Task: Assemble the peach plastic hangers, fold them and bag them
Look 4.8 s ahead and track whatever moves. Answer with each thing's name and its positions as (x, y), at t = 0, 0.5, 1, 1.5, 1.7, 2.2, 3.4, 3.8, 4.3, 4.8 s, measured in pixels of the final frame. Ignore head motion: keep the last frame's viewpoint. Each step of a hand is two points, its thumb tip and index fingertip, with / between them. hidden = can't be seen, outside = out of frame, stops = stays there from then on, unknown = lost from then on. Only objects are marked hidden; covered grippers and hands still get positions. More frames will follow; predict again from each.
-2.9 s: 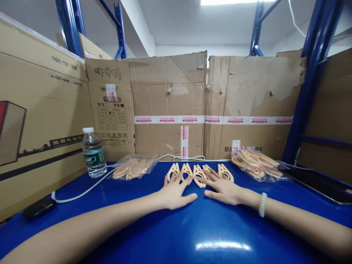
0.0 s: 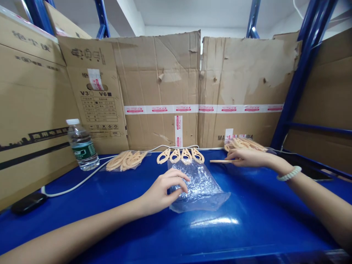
peach folding hanger: hidden (214, 157) (211, 205) (201, 196) (198, 188) (198, 176) (194, 176) stops
peach folding hanger: (197, 155) (197, 155) (197, 155) (197, 155) (197, 155) (197, 155) (206, 163) (210, 157) (208, 194) (181, 188)
clear plastic bag: (197, 188) (196, 192) (196, 190) (194, 190) (194, 191) (189, 190) (193, 195) (193, 195) (192, 194) (188, 195)
left hand: (183, 186)/(187, 194) (186, 214)/(198, 210) (186, 212)/(196, 209) (186, 211)/(198, 212) (183, 212)/(198, 216) (183, 212)/(199, 218) (182, 202)/(187, 199) (181, 204)/(182, 206) (180, 200)/(181, 206) (180, 198)/(181, 205)

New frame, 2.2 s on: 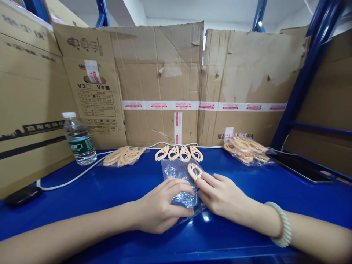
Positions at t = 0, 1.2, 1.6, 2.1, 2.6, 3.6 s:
peach folding hanger: (196, 154) (205, 161) (209, 156) (205, 193) (178, 186) (169, 173)
clear plastic bag: (186, 188) (191, 193) (191, 194) (190, 192) (185, 193) (184, 193)
left hand: (179, 210)/(195, 216) (179, 200)/(184, 197) (177, 202)/(178, 204) (176, 197)/(177, 204) (176, 196)/(177, 202) (177, 200)/(179, 208)
right hand: (200, 190)/(202, 194) (213, 160)/(206, 159) (215, 148)/(212, 149) (217, 185)/(217, 181) (189, 210)/(182, 208) (183, 233)/(171, 195)

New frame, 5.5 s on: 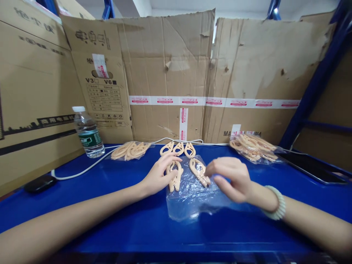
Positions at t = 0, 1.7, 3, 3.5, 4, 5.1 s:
peach folding hanger: (190, 150) (193, 150) (218, 159) (199, 183) (197, 169) (197, 168)
left hand: (176, 171)/(182, 164) (186, 199)/(191, 199) (181, 191)/(188, 199) (180, 185)/(194, 184) (182, 192)/(193, 196) (165, 208)/(185, 195)

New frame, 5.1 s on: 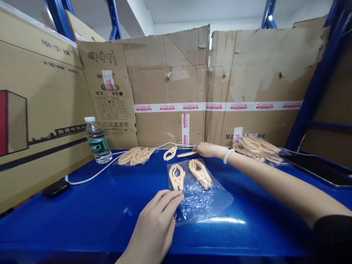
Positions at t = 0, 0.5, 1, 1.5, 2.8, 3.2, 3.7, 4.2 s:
peach folding hanger: (187, 154) (204, 150) (198, 200) (179, 177) (176, 173) stops
peach folding hanger: (170, 153) (170, 153) (170, 153) (170, 153) (173, 150) (204, 194) (191, 170) (190, 172)
clear plastic bag: (197, 192) (196, 192) (192, 191) (190, 190) (195, 192) (195, 190) (190, 189) (196, 188)
left hand: (169, 210)/(187, 198) (168, 211)/(184, 193) (170, 211)/(183, 191) (170, 211)/(182, 188) (173, 213)/(183, 190) (173, 212)/(183, 189) (174, 211)/(184, 190) (166, 206)/(178, 196)
right hand: (195, 153)/(195, 153) (220, 149)/(216, 147) (211, 231)/(209, 232) (189, 199)/(181, 195) (183, 148)/(181, 151) (234, 197)/(218, 195) (196, 193)/(198, 194) (229, 196)/(220, 195)

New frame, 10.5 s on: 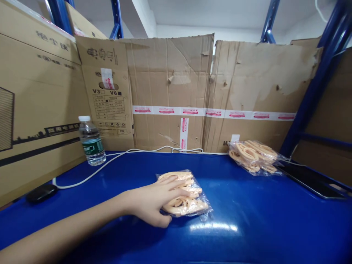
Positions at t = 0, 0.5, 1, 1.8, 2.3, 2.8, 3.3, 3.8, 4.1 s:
clear bag of peach hangers: (183, 194) (183, 198) (183, 197) (186, 181) (188, 190) (186, 184) (187, 185) (187, 184) (190, 182)
left hand: (166, 221)/(195, 196) (165, 187)/(183, 179) (158, 194)/(186, 187) (174, 189)/(181, 176) (180, 175)/(184, 181) (170, 170)/(170, 171) (170, 168)/(172, 167) (173, 169)/(171, 171) (173, 169)/(171, 171)

